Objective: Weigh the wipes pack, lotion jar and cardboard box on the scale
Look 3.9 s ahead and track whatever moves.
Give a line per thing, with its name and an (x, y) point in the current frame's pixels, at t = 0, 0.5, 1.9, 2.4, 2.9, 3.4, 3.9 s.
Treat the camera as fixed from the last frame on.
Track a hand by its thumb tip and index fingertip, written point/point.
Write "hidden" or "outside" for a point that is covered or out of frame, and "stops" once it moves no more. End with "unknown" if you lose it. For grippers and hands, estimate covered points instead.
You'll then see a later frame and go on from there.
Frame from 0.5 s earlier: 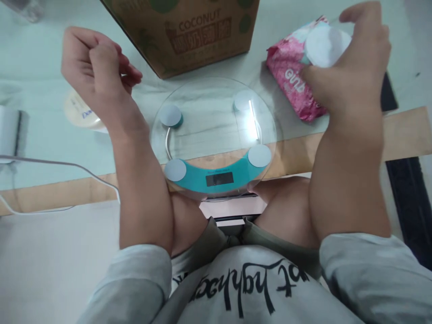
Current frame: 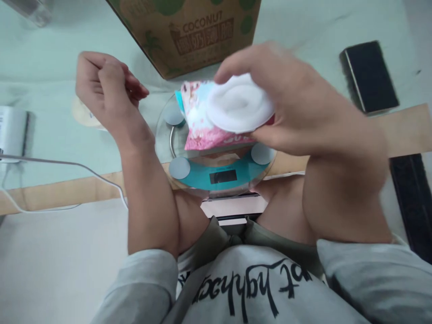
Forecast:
pink wet wipes pack: (226, 112) (326, 78) stops
cream Dove lotion jar: (85, 112) (85, 112) (85, 112) (85, 112) (176, 119) (228, 123) (228, 123)
left hand: (96, 68)/(112, 73) (138, 96)/(123, 113) unknown
right hand: (251, 121)/(206, 82) (366, 31)/(340, 76) (304, 71)/(364, 18) (229, 145)/(219, 138) (240, 113)/(231, 101) (270, 81)/(247, 87) (272, 82)/(254, 89)

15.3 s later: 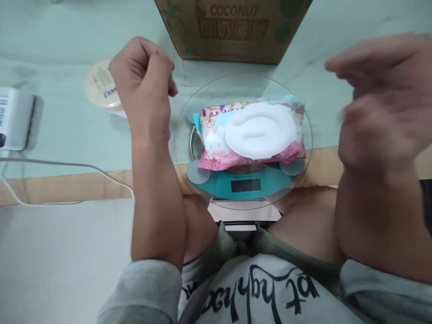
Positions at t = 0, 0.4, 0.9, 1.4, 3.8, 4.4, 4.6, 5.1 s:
cream Dove lotion jar: (106, 86) (106, 86) (106, 86) (106, 86) (111, 71) (262, 128) (262, 134) (262, 134)
left hand: (158, 66)/(160, 75) (171, 78)/(136, 113) (203, 95)/(173, 121) (211, 89)/(171, 118) (126, 89)/(46, 53) (259, 186)/(269, 88) (226, 154)/(222, 90) (213, 102)/(191, 118)
right hand: (321, 115)/(314, 85) (342, 94)/(354, 111) (319, 128)/(344, 146) (313, 124)/(339, 140) (242, 166)/(234, 131) (307, 110)/(270, 93) (305, 108)/(270, 92) (301, 113)/(269, 102)

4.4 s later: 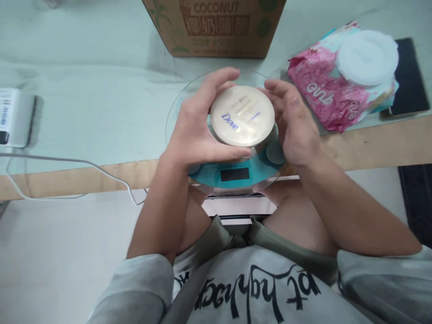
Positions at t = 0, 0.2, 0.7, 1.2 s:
left hand: (245, 174)/(245, 79) (210, 143)/(208, 85) (204, 99)/(183, 115) (243, 158)/(258, 76)

